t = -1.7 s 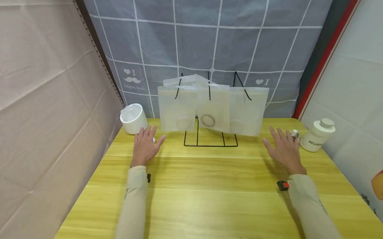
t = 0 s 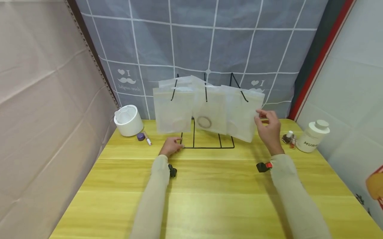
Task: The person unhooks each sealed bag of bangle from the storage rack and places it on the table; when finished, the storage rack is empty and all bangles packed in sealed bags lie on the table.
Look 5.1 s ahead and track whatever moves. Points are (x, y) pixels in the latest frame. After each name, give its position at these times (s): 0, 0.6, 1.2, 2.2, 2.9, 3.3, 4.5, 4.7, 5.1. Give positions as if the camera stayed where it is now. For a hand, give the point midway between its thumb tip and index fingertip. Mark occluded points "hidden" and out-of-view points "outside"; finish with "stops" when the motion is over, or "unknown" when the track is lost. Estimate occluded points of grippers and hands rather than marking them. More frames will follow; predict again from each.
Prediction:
sealed bag with pale bangle: (243, 115) (242, 116) (245, 114) (243, 116) (244, 117) (242, 117) (260, 144) (277, 165) (305, 188)
right hand: (258, 113) (258, 115) (258, 113) (257, 108) (260, 110) (252, 111) (275, 134) (295, 149) (312, 170)

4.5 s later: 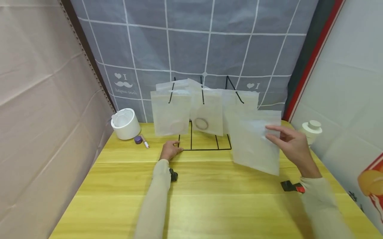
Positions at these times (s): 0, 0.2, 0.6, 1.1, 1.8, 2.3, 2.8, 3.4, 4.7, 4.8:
sealed bag with pale bangle: (256, 141) (271, 162) (300, 185) (301, 182) (302, 182) (309, 186) stops
sealed bag with pink bangle: (241, 105) (241, 105) (241, 105) (241, 105) (241, 105) (241, 105) (241, 105) (238, 116) (247, 132) (250, 136)
right hand: (271, 134) (290, 149) (307, 169) (307, 169) (308, 169) (304, 152) (258, 113) (247, 114) (266, 131) (270, 135)

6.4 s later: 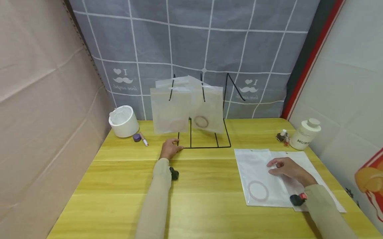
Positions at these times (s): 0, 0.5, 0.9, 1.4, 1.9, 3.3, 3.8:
sealed bag with dark brown bangle: (207, 110) (207, 110) (207, 110) (207, 110) (205, 113) (216, 126) (232, 160)
right hand: (270, 170) (258, 141) (230, 125) (220, 108) (215, 110) (225, 123) (241, 150)

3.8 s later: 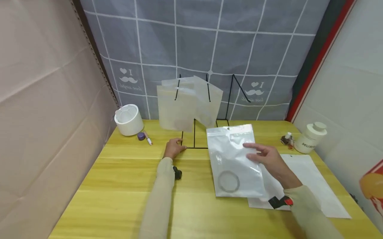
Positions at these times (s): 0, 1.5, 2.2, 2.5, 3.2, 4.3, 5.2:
sealed bag with dark brown bangle: (235, 161) (230, 179) stops
sealed bag with blue-gray bangle: (208, 102) (208, 102) (208, 102) (208, 102) (208, 106) (216, 126) (199, 180)
right hand: (245, 152) (237, 167) (222, 118) (213, 111) (214, 109) (225, 122) (207, 165)

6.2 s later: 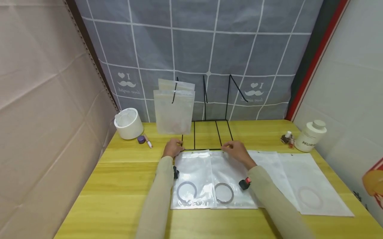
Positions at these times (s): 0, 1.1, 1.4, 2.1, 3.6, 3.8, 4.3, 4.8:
sealed bag with light pink bangle: (174, 113) (174, 113) (174, 113) (179, 115) (168, 148) (162, 169) (153, 181) (155, 180)
left hand: (183, 147) (169, 131) (159, 116) (169, 112) (155, 142) (150, 156) (146, 170) (148, 170)
right hand: (222, 149) (233, 146) stops

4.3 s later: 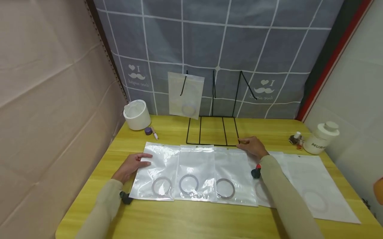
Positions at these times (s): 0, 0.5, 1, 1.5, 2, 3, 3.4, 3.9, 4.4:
sealed bag with purple bangle: (185, 96) (185, 96) (185, 96) (185, 96) (185, 96) (186, 102) (181, 111) (176, 123) (146, 156)
left hand: (151, 161) (153, 162) (153, 164) (147, 145) (168, 108) (176, 95) (172, 103) (164, 116) (134, 145)

